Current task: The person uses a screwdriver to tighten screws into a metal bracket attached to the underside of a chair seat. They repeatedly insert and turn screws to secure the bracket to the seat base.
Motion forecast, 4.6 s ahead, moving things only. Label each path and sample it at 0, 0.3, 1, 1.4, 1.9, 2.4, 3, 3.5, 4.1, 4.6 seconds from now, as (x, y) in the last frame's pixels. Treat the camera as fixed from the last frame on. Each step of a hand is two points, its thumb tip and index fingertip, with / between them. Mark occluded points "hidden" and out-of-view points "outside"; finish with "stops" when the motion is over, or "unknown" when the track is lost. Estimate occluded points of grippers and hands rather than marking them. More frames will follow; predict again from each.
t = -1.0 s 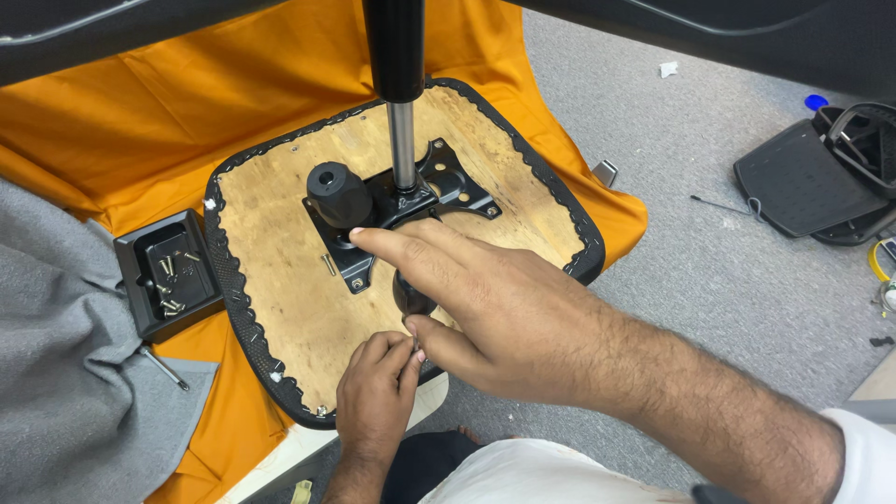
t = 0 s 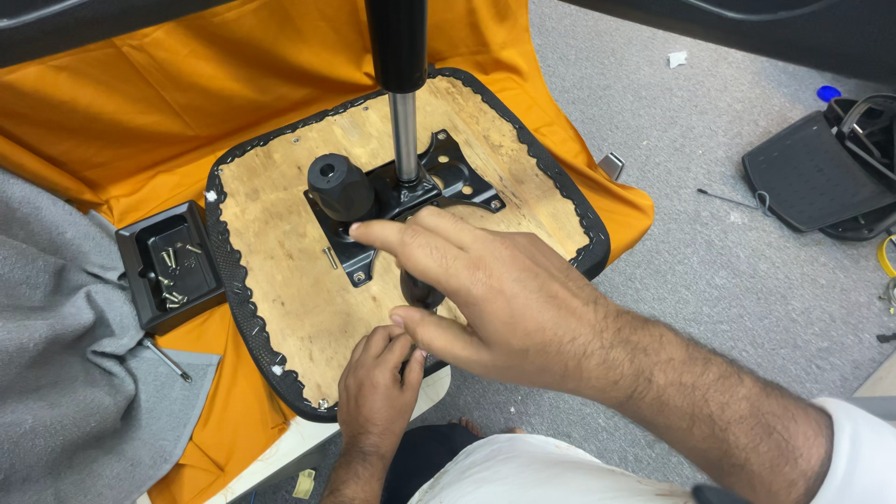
black-handled screwdriver: (419, 291) (419, 291) (417, 304) (419, 289) (419, 288) (421, 291) (420, 290) (411, 289) (413, 296) (396, 308)
right hand: (409, 312)/(366, 235) (409, 309)/(343, 225) (393, 339)/(367, 250) (409, 303)/(361, 229) (408, 304)/(363, 222) (414, 307)/(364, 226) (404, 316)/(365, 245) (390, 319)/(378, 261) (408, 321)/(341, 257) (387, 334)/(345, 289)

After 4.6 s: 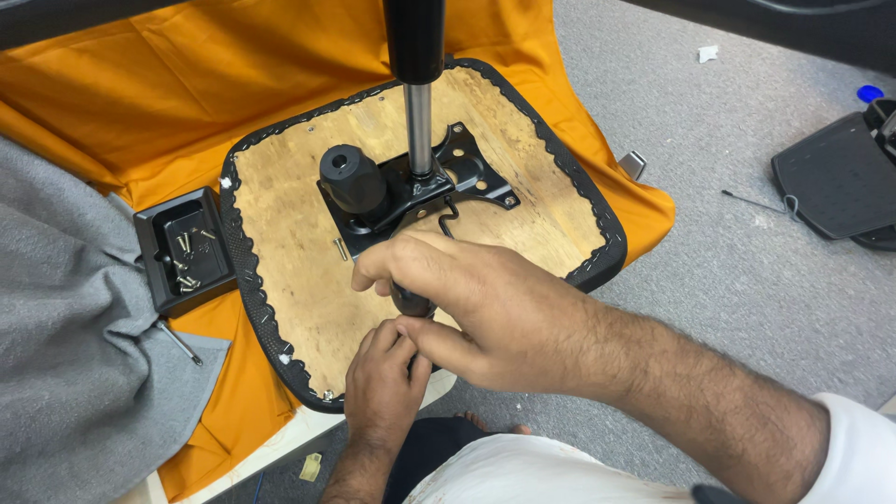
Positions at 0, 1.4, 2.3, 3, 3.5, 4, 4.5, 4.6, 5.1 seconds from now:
black-handled screwdriver: (410, 301) (398, 284) (395, 299) (402, 298) (407, 297) (426, 295) (427, 298) (426, 302) (419, 281)
right hand: (400, 326)/(360, 280) (378, 317)/(376, 252) (401, 313)/(362, 260) (416, 334)/(391, 306) (405, 319)/(396, 287) (438, 327)/(422, 286) (402, 318)/(421, 291) (409, 324)/(425, 290) (392, 248)/(335, 283)

